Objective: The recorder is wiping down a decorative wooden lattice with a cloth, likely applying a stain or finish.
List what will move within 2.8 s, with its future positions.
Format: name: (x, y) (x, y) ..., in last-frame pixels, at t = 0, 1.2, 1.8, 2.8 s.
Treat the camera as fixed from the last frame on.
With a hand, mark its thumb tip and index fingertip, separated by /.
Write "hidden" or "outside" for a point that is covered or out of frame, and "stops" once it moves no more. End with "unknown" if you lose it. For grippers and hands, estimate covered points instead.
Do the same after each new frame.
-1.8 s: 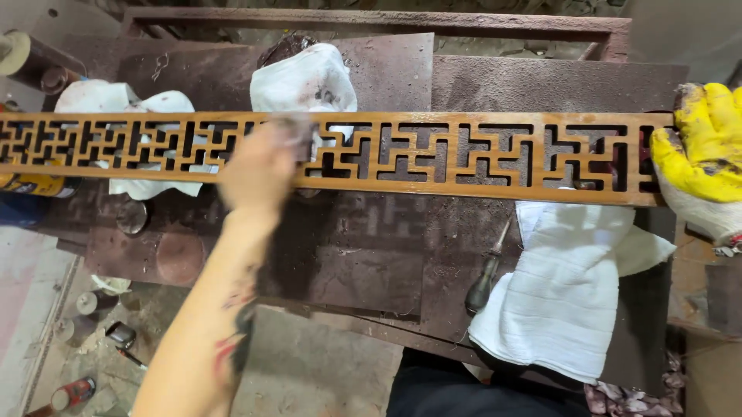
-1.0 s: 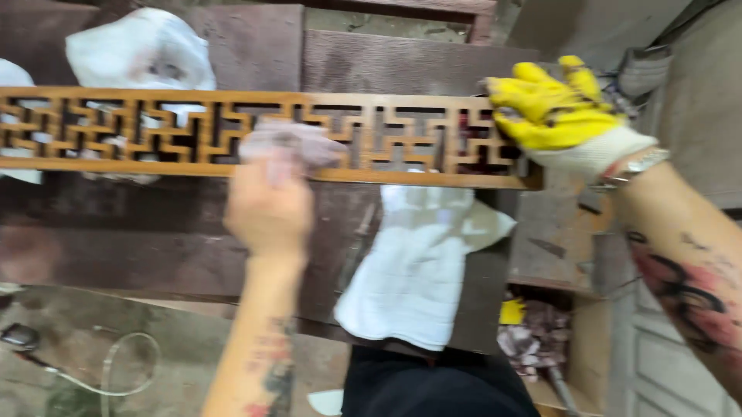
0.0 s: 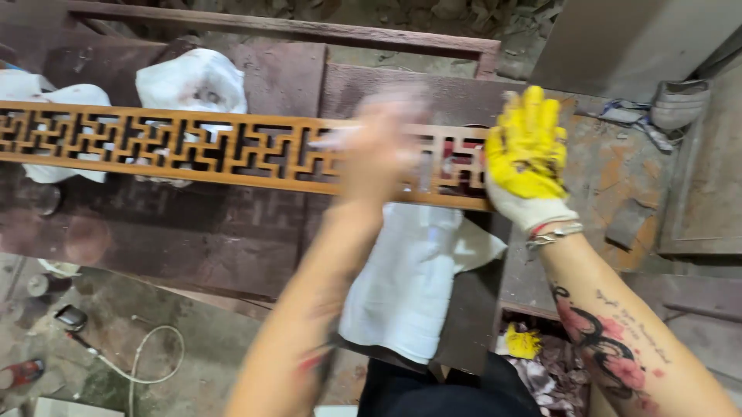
stained pinkish-white wiping rag: (388, 122) (457, 152) (454, 155) (340, 141)
left hand: (413, 137)/(411, 123) (449, 146)/(453, 129) (446, 138)/(440, 127) (341, 129)/(336, 124)
right hand: (487, 144)/(505, 100) (502, 161)/(507, 125) (504, 156)/(510, 118) (507, 152)/(513, 117)

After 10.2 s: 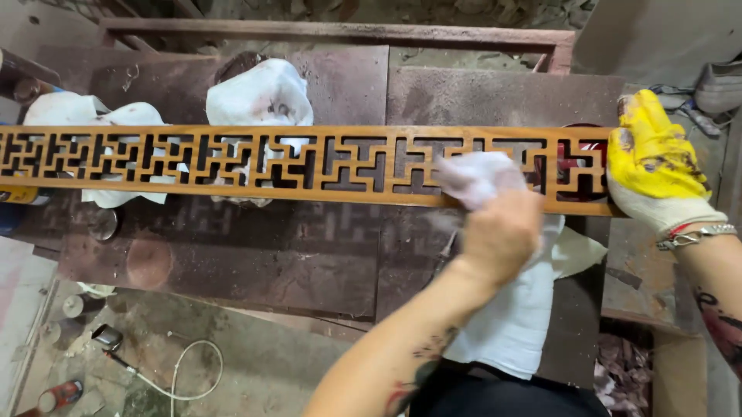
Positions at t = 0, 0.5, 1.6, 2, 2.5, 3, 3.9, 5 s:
stained pinkish-white wiping rag: (479, 178) (324, 168) (270, 243) (417, 171) (422, 159) (420, 180) (437, 177) (454, 190)
left hand: (519, 197)/(515, 199) (287, 146)/(281, 145) (401, 187)/(388, 166) (445, 183)/(423, 173) (446, 174)/(425, 167) (447, 195)/(426, 182) (470, 196)/(447, 179) (494, 208)/(463, 182)

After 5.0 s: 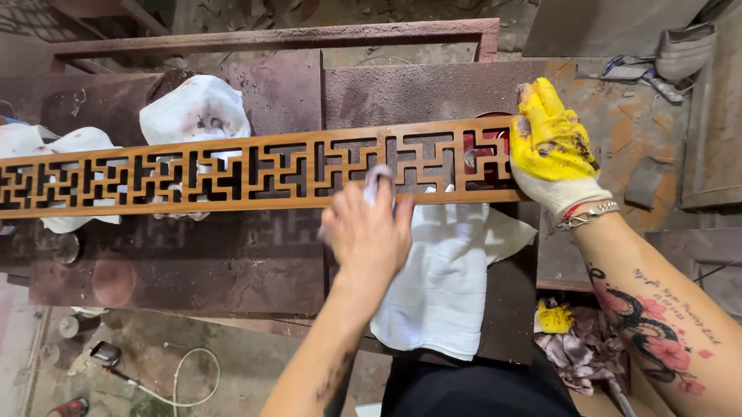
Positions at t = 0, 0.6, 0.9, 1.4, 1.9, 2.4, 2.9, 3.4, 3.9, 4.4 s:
stained pinkish-white wiping rag: (376, 183) (394, 190) (395, 181) (407, 158) (400, 152) (392, 139) (431, 168) (430, 159) (367, 129) (343, 210)
left hand: (413, 197)/(386, 175) (429, 200)/(398, 174) (425, 190)/(402, 168) (443, 171)/(416, 151) (438, 164)/(415, 150) (437, 155)/(408, 139) (476, 189)/(443, 164) (465, 167)/(439, 147) (406, 134)/(386, 127) (434, 170)/(405, 163)
right hand: (520, 121)/(524, 89) (522, 123)/(526, 88) (521, 122)/(525, 89) (518, 122)/(523, 88) (514, 118)/(519, 88) (511, 118)/(517, 87) (501, 121)/(506, 86) (495, 120)/(502, 86) (499, 120)/(505, 83) (501, 119)/(507, 84)

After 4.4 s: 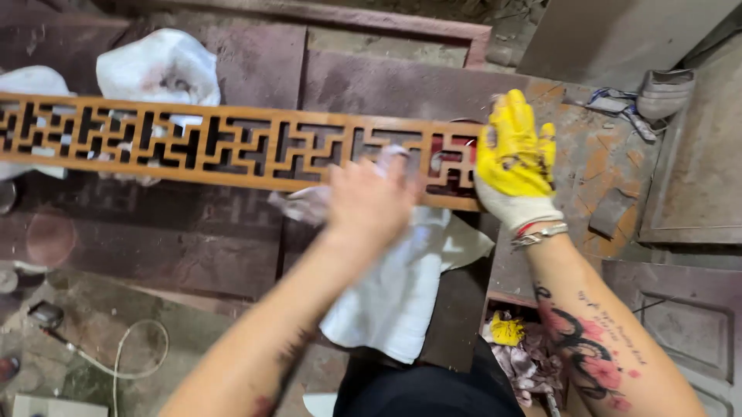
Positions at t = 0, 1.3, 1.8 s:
stained pinkish-white wiping rag: (315, 202) (394, 195) (423, 187)
left hand: (412, 172)/(385, 162) (430, 224)/(406, 187) (459, 204)/(434, 185)

